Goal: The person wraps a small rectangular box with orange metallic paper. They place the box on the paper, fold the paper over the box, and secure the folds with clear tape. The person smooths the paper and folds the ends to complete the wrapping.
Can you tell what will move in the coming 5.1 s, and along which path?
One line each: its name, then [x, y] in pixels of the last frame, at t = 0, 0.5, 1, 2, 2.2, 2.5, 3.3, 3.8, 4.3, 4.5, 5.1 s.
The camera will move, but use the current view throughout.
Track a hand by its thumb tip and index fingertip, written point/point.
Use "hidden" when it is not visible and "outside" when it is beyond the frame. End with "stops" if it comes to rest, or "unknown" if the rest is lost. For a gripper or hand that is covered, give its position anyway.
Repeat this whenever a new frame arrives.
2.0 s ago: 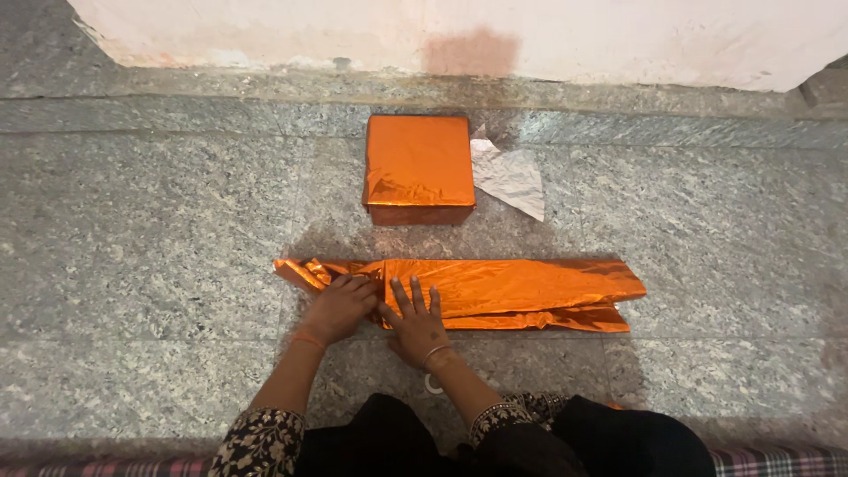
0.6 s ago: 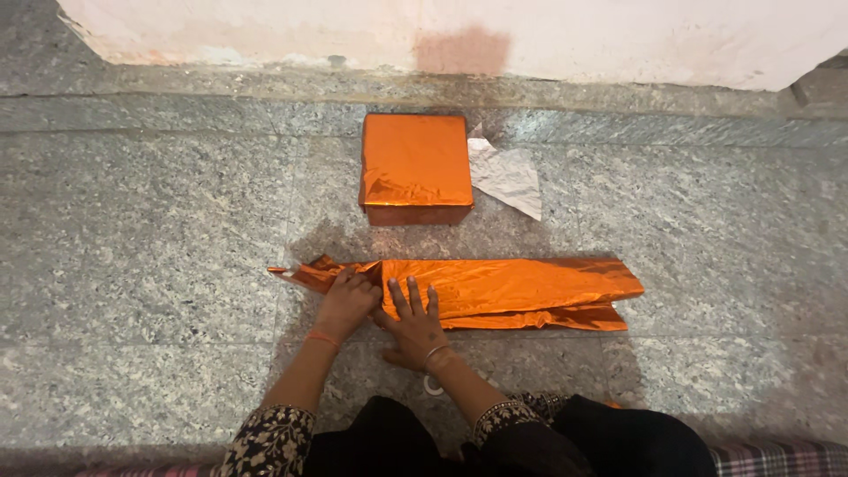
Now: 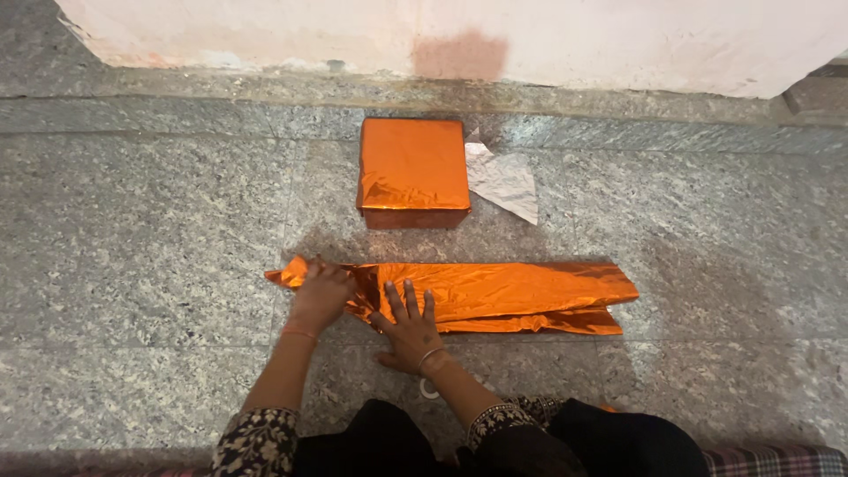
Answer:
left hand: [346, 296]/[350, 288] [322, 294]/[316, 287] [318, 285]/[305, 260] [326, 266]/[327, 261] [341, 268]/[340, 264] [332, 265]/[335, 266] [359, 272]/[358, 264] [362, 275]/[360, 272] [365, 281]/[366, 273] [367, 280]/[367, 276] [366, 283]/[371, 278]

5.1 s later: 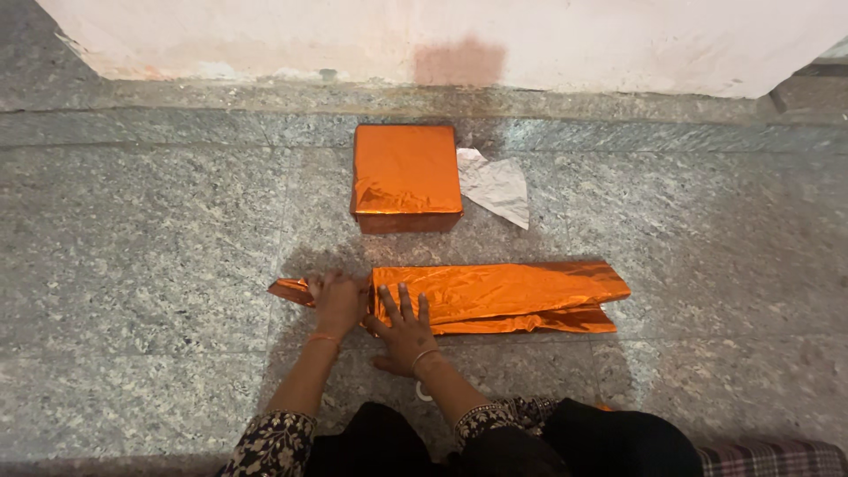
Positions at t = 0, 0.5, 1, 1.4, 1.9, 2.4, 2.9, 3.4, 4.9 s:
left hand: [363, 291]/[368, 285] [371, 294]/[369, 292] [360, 316]/[368, 294] [365, 310]/[371, 294] [372, 306]/[374, 300] [365, 311]/[366, 295] [325, 299]/[320, 284] [329, 286]/[316, 284] [309, 293]/[323, 290]
right hand: [375, 363]/[367, 318] [373, 363]/[365, 316] [373, 342]/[366, 313] [377, 340]/[369, 322] stops

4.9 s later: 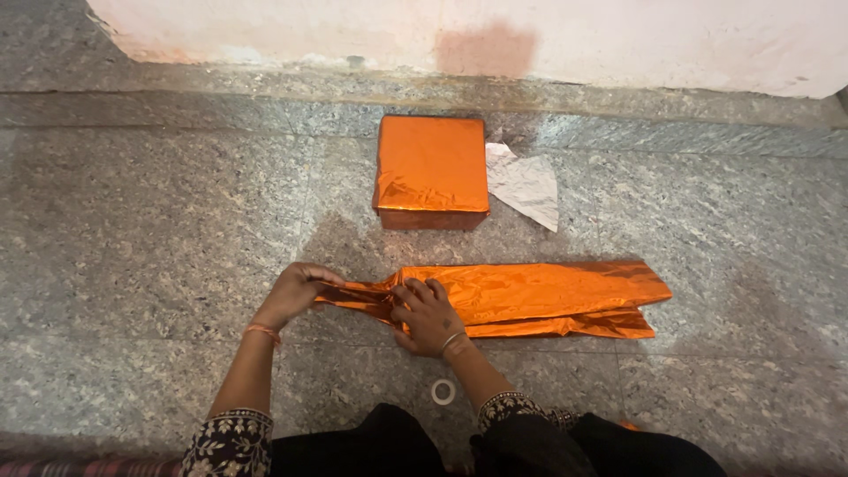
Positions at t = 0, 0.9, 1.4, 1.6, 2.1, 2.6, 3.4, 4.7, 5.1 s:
long box in orange metallic wrapping paper: [489, 299] [488, 299] [489, 300] [489, 300] [491, 300] [488, 301] [454, 294] stops
left hand: [327, 285]/[342, 283] [325, 295]/[333, 295] [334, 299]/[333, 294] [332, 289]/[328, 291] [349, 284]/[351, 278] [376, 283]/[378, 275] [331, 263]/[332, 256] [406, 280]/[401, 267] [421, 303]/[418, 281]
right hand: [396, 335]/[399, 319] [395, 333]/[397, 317] [395, 333]/[397, 320] [395, 333]/[397, 320] [397, 337]/[401, 321] [389, 338]/[408, 297] [402, 343]/[389, 308] [399, 360]/[388, 327] [386, 359]/[379, 334]

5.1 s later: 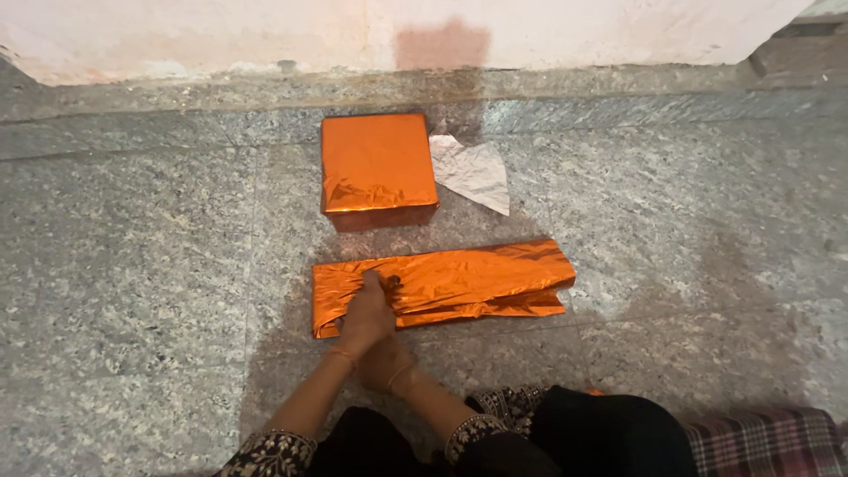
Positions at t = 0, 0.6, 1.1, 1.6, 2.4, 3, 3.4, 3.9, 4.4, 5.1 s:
left hand: [383, 303]/[377, 281] [384, 318]/[391, 280] [383, 314]/[389, 280] [381, 313]/[389, 280] [380, 312]/[388, 280] [382, 313]/[389, 280] [389, 321]/[385, 285] [384, 317]/[381, 277] [382, 314]/[380, 279] [470, 335]/[471, 327]
right hand: [356, 363]/[345, 339] [416, 321]/[414, 303] [401, 291]/[410, 291] [404, 290]/[413, 281] [410, 276]/[416, 279] [418, 277]/[426, 269] [402, 323]/[392, 283] [412, 314]/[400, 287] [408, 312]/[397, 285] [404, 313]/[395, 283]

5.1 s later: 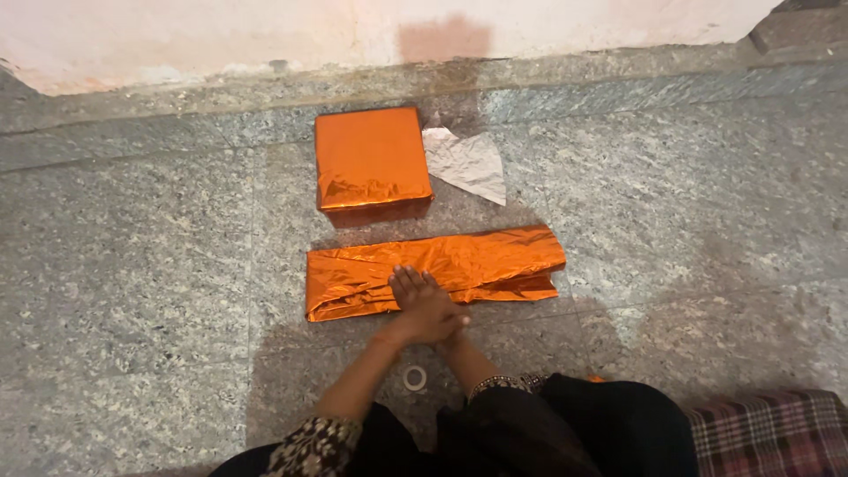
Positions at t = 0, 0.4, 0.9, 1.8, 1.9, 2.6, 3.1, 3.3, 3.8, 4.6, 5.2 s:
left hand: [465, 321]/[466, 314] [463, 328]/[460, 322] [452, 332]/[453, 323] [460, 397]/[458, 391] [449, 395]/[442, 391] [443, 370]/[440, 373] [471, 361]/[474, 358] [497, 348]/[497, 350] [506, 302]/[510, 308] [504, 367]/[502, 370] [496, 365]/[490, 367]

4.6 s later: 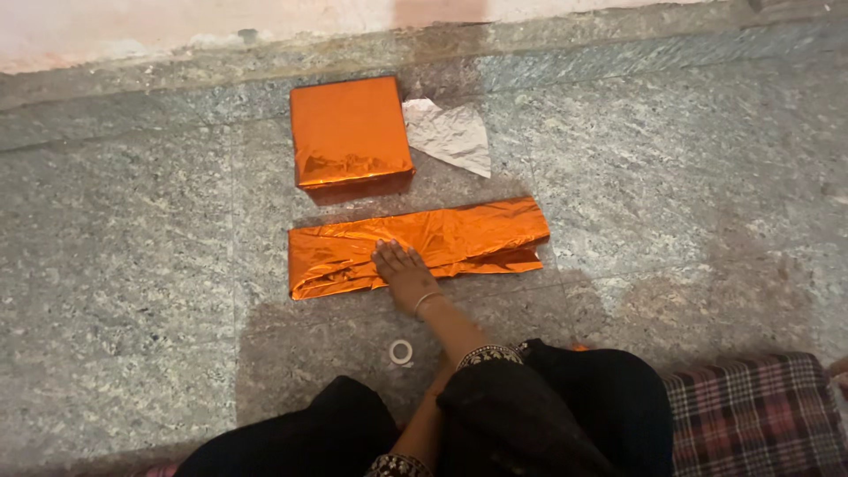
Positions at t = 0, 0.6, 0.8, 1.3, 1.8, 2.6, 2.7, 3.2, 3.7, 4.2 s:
left hand: [491, 342]/[489, 345] [483, 341]/[478, 342] [472, 340]/[466, 342] [383, 366]/[376, 365] [387, 367]/[385, 369] [375, 367]/[381, 363] [384, 363]/[392, 352] [462, 337]/[465, 330] [470, 301]/[467, 316] [467, 312]/[464, 312]

